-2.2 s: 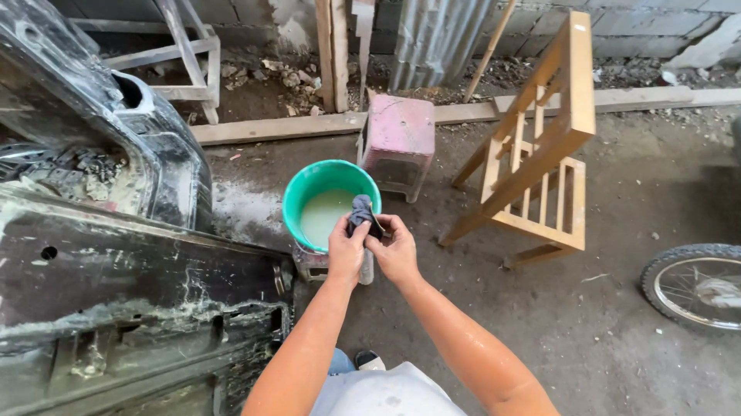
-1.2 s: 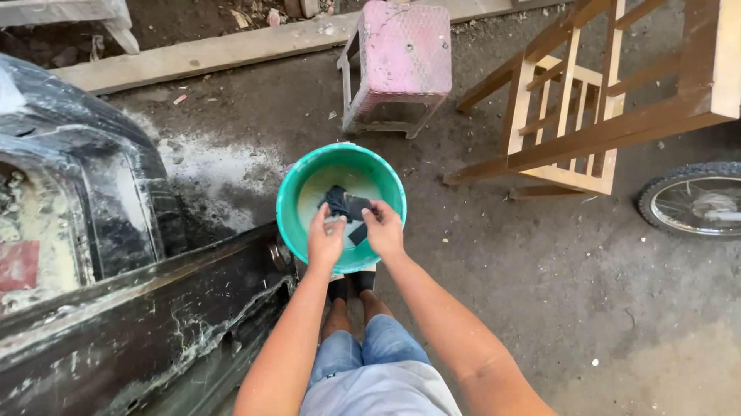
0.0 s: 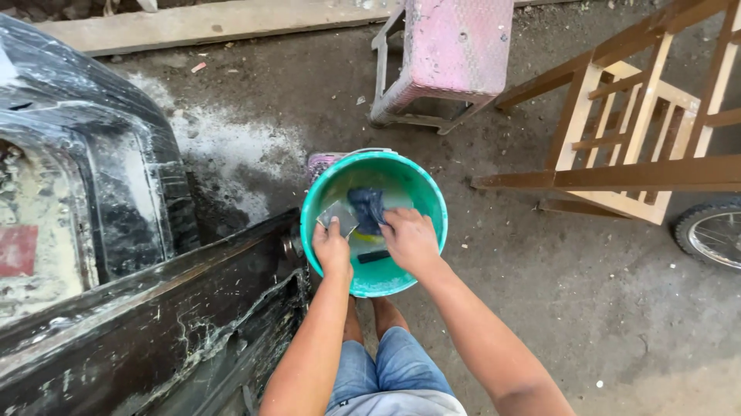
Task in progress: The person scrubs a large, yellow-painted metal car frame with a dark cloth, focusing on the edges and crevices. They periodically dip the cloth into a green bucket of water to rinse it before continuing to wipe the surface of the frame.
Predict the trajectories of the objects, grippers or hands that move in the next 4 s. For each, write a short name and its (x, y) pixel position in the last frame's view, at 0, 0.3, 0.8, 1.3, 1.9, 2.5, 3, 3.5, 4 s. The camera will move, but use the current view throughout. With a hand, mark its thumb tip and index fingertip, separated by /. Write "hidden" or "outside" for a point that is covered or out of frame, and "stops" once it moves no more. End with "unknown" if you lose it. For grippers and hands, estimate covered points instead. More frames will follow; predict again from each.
dark gray cloth with yellow strip: (367, 208) (369, 216) (377, 240) (384, 191) (376, 233) (394, 253) outside outside outside
small gray sandpaper piece: (338, 217) (339, 218) (351, 209) (339, 201) (338, 206) (355, 264) outside outside outside
left hand: (334, 219)/(336, 211) (337, 218)/(336, 209) (344, 209)/(349, 202) (338, 201)/(334, 198) (335, 208)/(337, 203) (354, 267)/(348, 265) outside outside outside
right hand: (384, 228)/(382, 219) (376, 229)/(377, 224) (408, 221)/(397, 221) (390, 192)/(398, 185) (404, 230)/(398, 226) (391, 246)/(381, 238) outside outside unknown

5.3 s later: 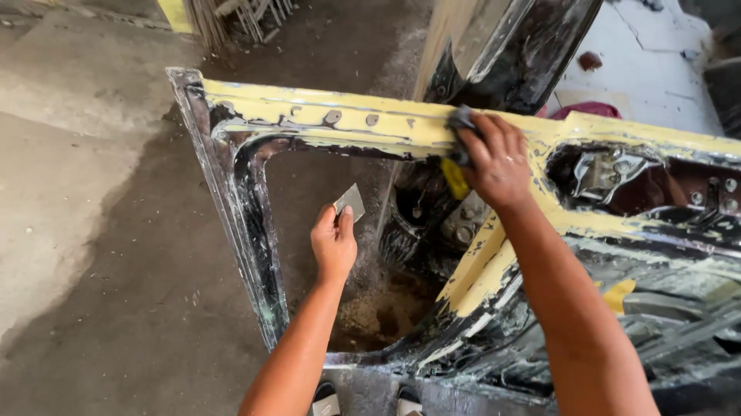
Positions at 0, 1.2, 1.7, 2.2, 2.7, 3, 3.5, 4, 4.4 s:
dark gray cloth with yellow strip: (462, 133) (330, 128) (489, 141) stops
small gray sandpaper piece: (348, 205) (238, 155) (397, 131) (414, 130) (347, 153) (405, 166) (436, 165) (420, 168) (446, 168)
left hand: (348, 209)/(350, 206) (233, 168)/(226, 147) (412, 167)/(407, 132) (444, 176)/(434, 136) (386, 171)/(344, 150) (435, 203)/(421, 169) (450, 207)/(447, 168) (431, 204)/(427, 177) (456, 212)/(452, 176)
right hand: (464, 155)/(461, 126) (345, 149)/(331, 116) (481, 150)/(501, 131) (481, 154)/(500, 132) (481, 158)/(499, 133) stops

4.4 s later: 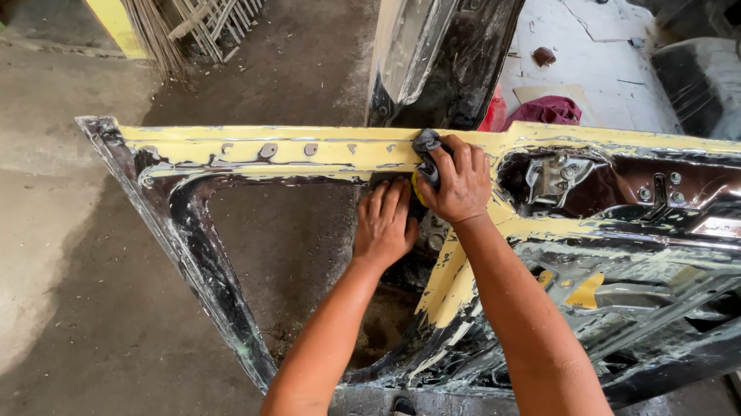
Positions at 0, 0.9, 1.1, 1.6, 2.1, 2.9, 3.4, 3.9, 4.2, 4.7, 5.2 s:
dark gray cloth with yellow strip: (426, 155) (456, 164) (458, 165) (458, 168) (397, 159) (413, 162) (413, 162) (298, 158) (291, 157) (294, 149) (323, 109)
small gray sandpaper piece: (390, 179) (385, 185) (367, 185) (364, 186) (312, 185) (376, 185) (284, 182) (296, 183) (239, 184) (236, 182) (233, 174)
left hand: (406, 223)/(397, 187) (405, 224)/(401, 184) (374, 220)/(362, 184) (376, 215)/(362, 181) (339, 210)/(313, 181) (390, 218)/(379, 185) (337, 203)/(293, 176) (332, 210)/(305, 179) (283, 208)/(237, 182) (293, 201)/(235, 180) (301, 199)/(233, 172)
right hand: (421, 173)/(433, 146) (448, 177)/(464, 154) (450, 178)/(465, 154) (451, 180)/(468, 154) (400, 178)/(402, 143) (414, 182)/(417, 149) (416, 183)/(418, 150) (309, 189)/(294, 147) (302, 176)/(290, 138) (302, 170)/(292, 134) (331, 113)/(335, 87)

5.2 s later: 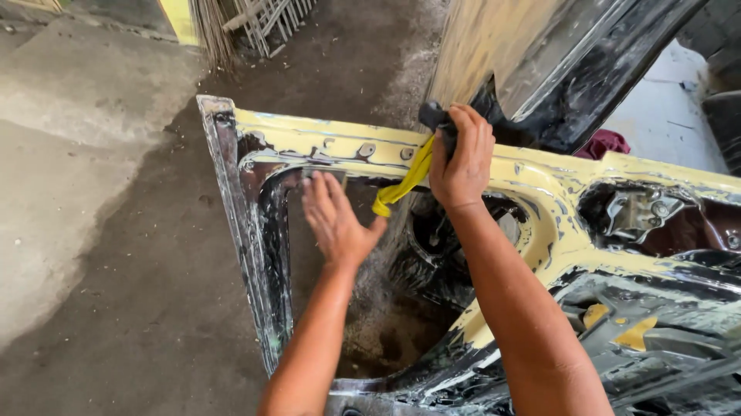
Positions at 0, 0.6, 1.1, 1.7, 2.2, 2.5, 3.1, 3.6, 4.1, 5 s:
dark gray cloth with yellow strip: (437, 127) (437, 161) (514, 164) (514, 164) (509, 164) (510, 164) (511, 166) (513, 164) (558, 190) (596, 222)
small gray sandpaper piece: (324, 177) (356, 181) (411, 193) (438, 196) (403, 192) (390, 193) (417, 197) (468, 209) (418, 196) (511, 226)
left hand: (384, 208)/(324, 175) (400, 211)/(363, 179) (444, 222)/(413, 189) (452, 234)/(446, 197) (426, 215)/(414, 187) (401, 218)/(395, 188) (432, 227)/(428, 195) (479, 240)/(484, 210) (435, 230)/(421, 196) (508, 259)/(517, 226)
right hand: (441, 131)/(456, 108) (434, 185)/(431, 157) (507, 168)/(523, 149) (505, 169)/(522, 150) (500, 177)/(517, 151) (501, 175)/(519, 151) (503, 177)/(521, 151) (503, 181)/(522, 155) (542, 196)/(566, 179) (580, 225)/(609, 212)

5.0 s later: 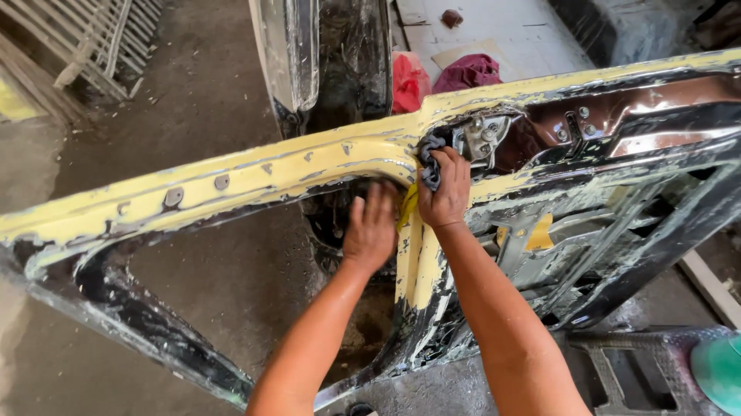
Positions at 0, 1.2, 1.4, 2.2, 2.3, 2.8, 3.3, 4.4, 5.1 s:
dark gray cloth with yellow strip: (431, 163) (420, 171) (414, 176) (417, 176) (416, 175) (415, 176) (415, 177) (439, 183) (429, 172)
small gray sandpaper piece: (380, 190) (364, 189) (384, 203) (370, 188) (374, 189) (391, 210) (386, 215) (388, 194) (388, 204)
left hand: (389, 221)/(385, 187) (383, 224)/(378, 196) (394, 238)/(395, 211) (378, 224)/(386, 195) (388, 222)/(382, 193) (398, 245)/(401, 217) (390, 242)/(399, 220) (388, 225)/(387, 197) (379, 234)/(392, 208)
right hand: (421, 169)/(435, 150) (415, 192)/(424, 162) (407, 200)/(416, 168) (411, 199)/(419, 171) (411, 199)/(417, 171) (411, 197)/(419, 170) (412, 198)/(419, 171) (446, 207)/(438, 186) (426, 198)/(430, 170)

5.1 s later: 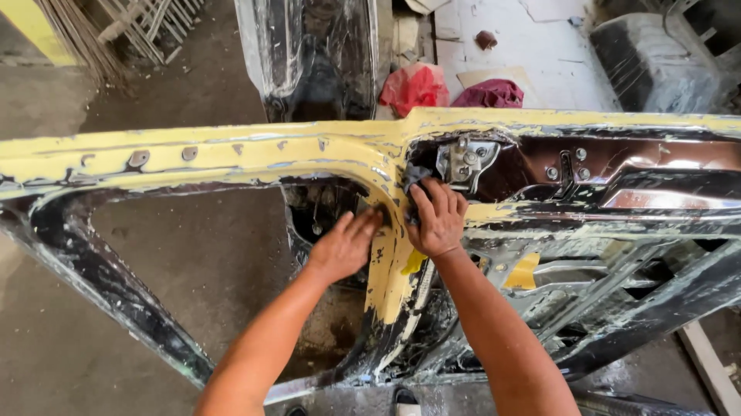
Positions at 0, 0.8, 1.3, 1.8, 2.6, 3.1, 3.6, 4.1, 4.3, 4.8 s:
small gray sandpaper piece: (373, 214) (377, 248) (375, 246) (378, 234) (375, 227) (376, 237) (372, 220) (373, 225) (373, 251) (373, 254)
left hand: (358, 242)/(376, 218) (358, 278)/(362, 254) (369, 285)/(378, 250) (370, 259)/(377, 233) (383, 239)/(382, 229) (385, 240)/(378, 234) (384, 224)/(371, 217) (384, 227)/(374, 225) (383, 255)/(368, 244) (384, 259)/(370, 250)

